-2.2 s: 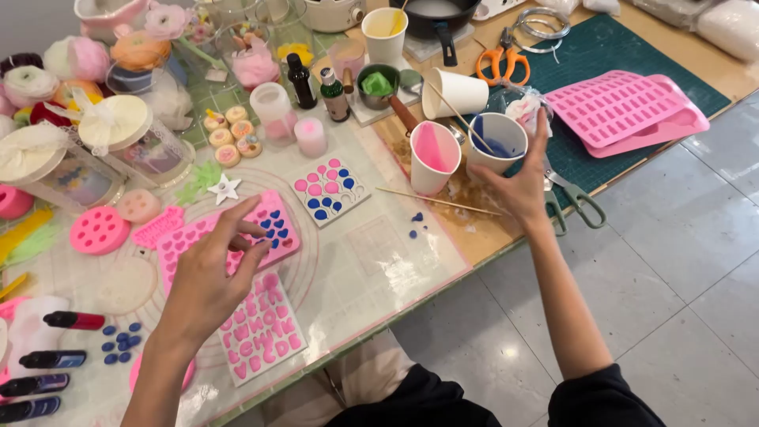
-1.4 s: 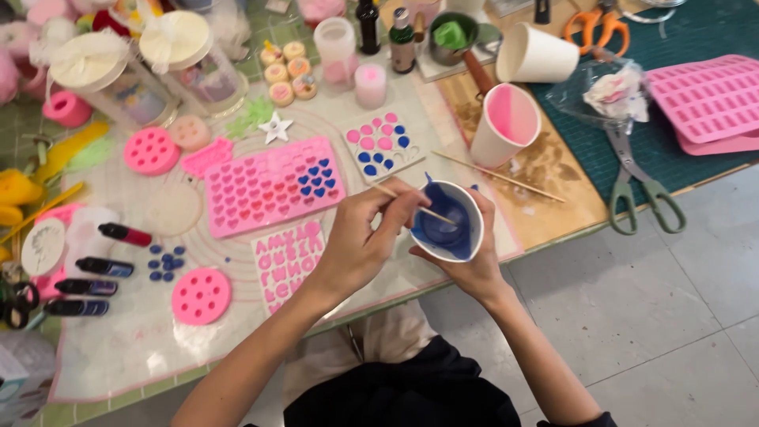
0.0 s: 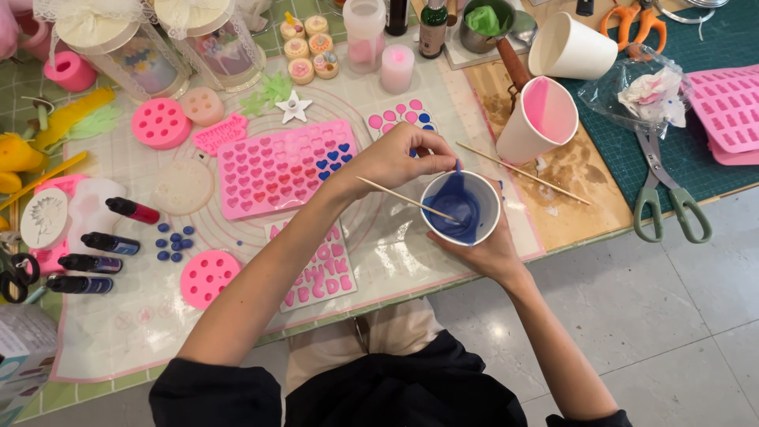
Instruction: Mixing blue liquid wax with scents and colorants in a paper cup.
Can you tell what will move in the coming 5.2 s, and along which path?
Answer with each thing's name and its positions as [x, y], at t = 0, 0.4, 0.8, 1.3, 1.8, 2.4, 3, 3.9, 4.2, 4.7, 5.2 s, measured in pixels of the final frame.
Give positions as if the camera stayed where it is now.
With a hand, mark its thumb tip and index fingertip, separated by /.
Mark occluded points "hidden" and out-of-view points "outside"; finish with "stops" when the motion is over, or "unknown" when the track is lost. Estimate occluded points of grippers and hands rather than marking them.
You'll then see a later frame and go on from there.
white paper cup of blue wax: [460, 209] [462, 203] [464, 207] [475, 204] [477, 201] [475, 203] [475, 201] [486, 205] [484, 205] [465, 203] [487, 197]
wooden stirring stick: [407, 199] [411, 193] [423, 196] [381, 165] [381, 167] [379, 177] [386, 181] [395, 186] [388, 180] [418, 188] [429, 198]
left hand: [454, 166]/[456, 166] [455, 180]/[458, 170] [470, 177]/[474, 170] [455, 175]/[473, 164] [453, 183]/[456, 167] [453, 190]/[452, 185] [455, 210]/[450, 220] [480, 209]/[478, 211] [480, 202]/[473, 206] [428, 180]/[429, 187] [415, 195]/[416, 210]
right hand: [430, 235]/[459, 180] [431, 232]/[462, 175] [431, 230]/[464, 176] [433, 230]/[466, 175] [438, 230]/[470, 171] [436, 230]/[465, 174] [436, 231]/[462, 176] [440, 225]/[470, 175] [439, 228]/[469, 176] [434, 227]/[472, 174] [447, 221]/[501, 170]

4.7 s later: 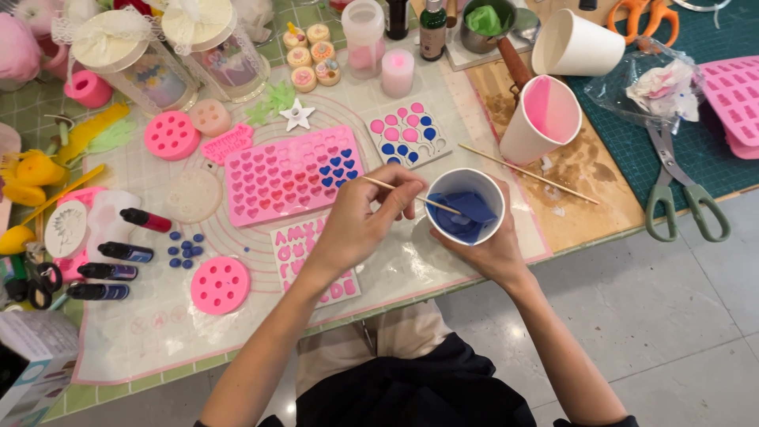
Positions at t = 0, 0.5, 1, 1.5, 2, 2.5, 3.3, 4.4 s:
white paper cup of blue wax: [464, 208] [485, 201] [578, 212] [513, 217] [457, 222] [445, 230] [433, 227] [428, 226]
wooden stirring stick: [412, 196] [418, 205] [466, 156] [478, 158] stops
left hand: [420, 187]/[423, 194] [404, 203]/[408, 217] [459, 198]/[462, 185] [439, 188]/[454, 168] [433, 244]/[439, 234] [433, 241]/[438, 231] [415, 250]/[427, 247] [396, 232]/[406, 221]
right hand: [433, 232]/[469, 179] [446, 226]/[498, 174] [532, 225]/[566, 204] [473, 235]/[504, 198] [417, 235]/[437, 191] [411, 248]/[430, 196] [414, 243]/[428, 197] [409, 245]/[434, 193]

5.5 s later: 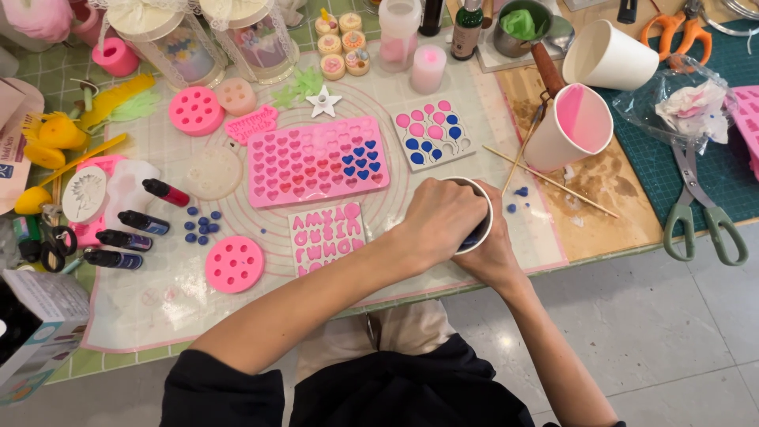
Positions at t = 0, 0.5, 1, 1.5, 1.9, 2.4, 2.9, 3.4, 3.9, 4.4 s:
white paper cup of blue wax: [474, 218] [472, 219] [465, 221] [462, 223] [464, 227] [477, 211] [478, 218] [465, 207] [466, 211] [578, 213]
left hand: [461, 223]/[462, 219] [461, 220]/[463, 217] [448, 236]/[449, 234] [447, 239]/[448, 236] [447, 233]/[448, 232] [451, 232]/[454, 227] [452, 262]/[454, 246] [433, 253]/[442, 243] [455, 229]/[453, 223] [509, 159]/[510, 154]
right hand: [434, 238]/[468, 183] [431, 237]/[469, 180] [429, 239]/[459, 187] [427, 240]/[460, 188] [427, 241]/[458, 190] [440, 232]/[478, 182] [437, 243]/[479, 184] [438, 240]/[472, 181] [436, 233]/[478, 179] [529, 238]/[554, 210]

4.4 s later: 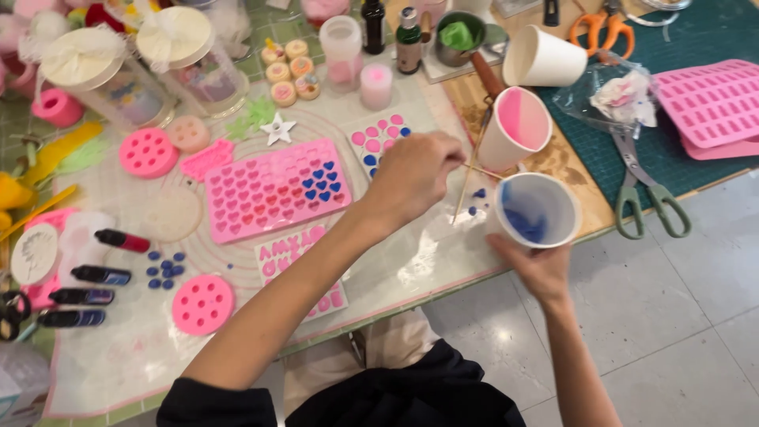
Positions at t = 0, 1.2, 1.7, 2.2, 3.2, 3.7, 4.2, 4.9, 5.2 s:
white paper cup of blue wax: [534, 211] [560, 200] [562, 205] [629, 186] [627, 109] [617, 161] [493, 229] [491, 239] [490, 238]
clear glass pitcher: hidden outside hidden hidden outside outside [469, 136] [462, 207] [465, 208]
left hand: [461, 169]/[461, 164] [508, 187]/[515, 181] [551, 194]/[566, 196] outside outside outside [375, 105]/[373, 116] [427, 178]/[396, 183] [430, 181]/[395, 181]
right hand: [493, 240]/[513, 210] [525, 222]/[557, 189] [521, 225]/[568, 179] [591, 201]/[621, 178] [576, 118]/[612, 98] [568, 181]/[602, 155] [463, 252]/[513, 205] [450, 259]/[499, 211] [448, 256]/[503, 212]

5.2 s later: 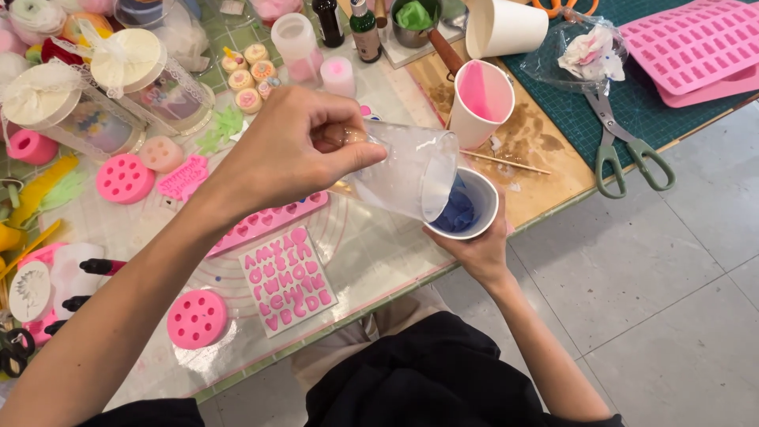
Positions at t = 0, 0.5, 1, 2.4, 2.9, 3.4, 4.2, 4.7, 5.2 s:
white paper cup of blue wax: [464, 204] [464, 200] [464, 201] [463, 200] [521, 180] [588, 159] [582, 170] [579, 167] [560, 146]
clear glass pitcher: [401, 170] [403, 170] [408, 168] [415, 155] [392, 17] outside outside outside outside
left hand: [377, 151]/[342, 157] [394, 161]/[364, 156] [400, 160]/[370, 154] [397, 135]/[364, 143] outside outside outside outside outside
right hand: [425, 229]/[473, 176] [425, 226]/[469, 178] [425, 227]/[469, 178] [425, 222]/[469, 175] [484, 211]/[522, 166] [548, 184]/[594, 145] [539, 193]/[580, 162] [539, 192]/[575, 165] [521, 180]/[568, 140]

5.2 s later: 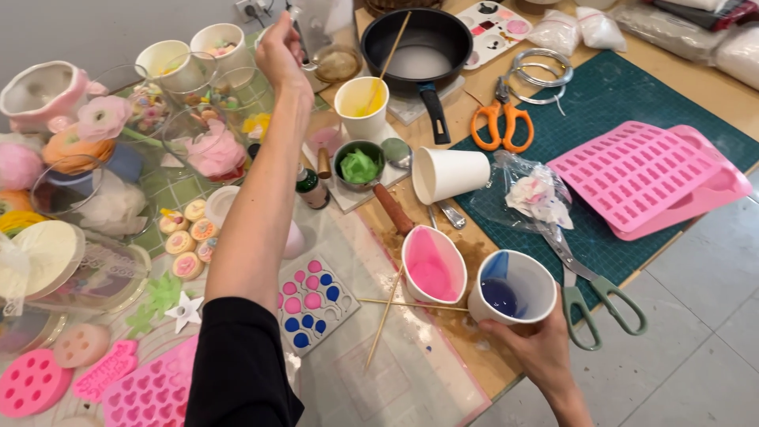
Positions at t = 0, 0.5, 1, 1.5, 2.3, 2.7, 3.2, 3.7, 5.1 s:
white paper cup of blue wax: [514, 288] [506, 285] [506, 285] [506, 285] [506, 285] [506, 285] [506, 285] [506, 285] [490, 379]
wooden stirring stick: [383, 317] [383, 317] [383, 317] [383, 317] [383, 317] [383, 317] [383, 317] [383, 317] [329, 361]
clear glass pitcher: [328, 38] [308, 26] [306, 2] [322, 11] [325, 25] [364, 70] [370, 82] stops
black frying pan: [416, 50] [416, 50] [414, 43] [420, 37] [429, 39] stops
paper cup of yellow wax with stick: [362, 108] [362, 108] [362, 108] [362, 108] [382, 90] [434, 108] [422, 106] [431, 107] [431, 107]
left hand: [283, 14]/[290, 31] outside/[264, 18] outside/[264, 6] outside/[281, 14] [274, 4]/[278, 26] [312, 41]/[310, 56] [326, 57]/[324, 68] [315, 42]/[317, 50] [331, 378]/[328, 372]
right hand: [482, 324]/[521, 276] [584, 195]/[576, 166] [432, 94]/[427, 106] [472, 80]/[464, 96] [393, 102]/[398, 96] [445, 117]/[451, 112] [433, 121]/[441, 114] [456, 126]/[466, 98] outside/[472, 364]

